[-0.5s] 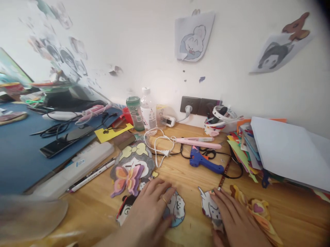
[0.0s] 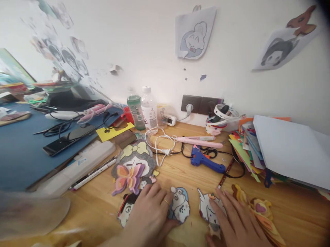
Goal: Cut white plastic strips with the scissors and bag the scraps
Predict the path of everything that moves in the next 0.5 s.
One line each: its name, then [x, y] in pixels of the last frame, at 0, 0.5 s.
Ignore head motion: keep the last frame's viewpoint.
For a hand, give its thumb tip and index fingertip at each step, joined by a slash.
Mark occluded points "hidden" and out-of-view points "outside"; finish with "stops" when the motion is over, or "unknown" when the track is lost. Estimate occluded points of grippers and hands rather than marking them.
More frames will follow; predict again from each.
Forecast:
white cartoon cutout: [210, 209] [219, 203]
right hand: [215, 228]/[210, 202] [196, 209]/[185, 198]

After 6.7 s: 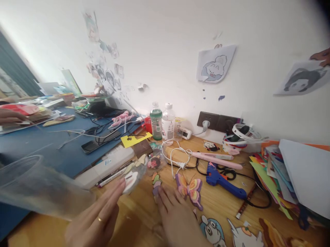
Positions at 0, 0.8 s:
large girl-face cutout with yellow bow: [133, 175] [153, 179]
small purple and green cutout: [156, 185] [169, 200]
left hand: [112, 204]/[120, 186] [144, 195]/[137, 174]
right hand: [149, 225]/[156, 197] [176, 227]/[169, 214]

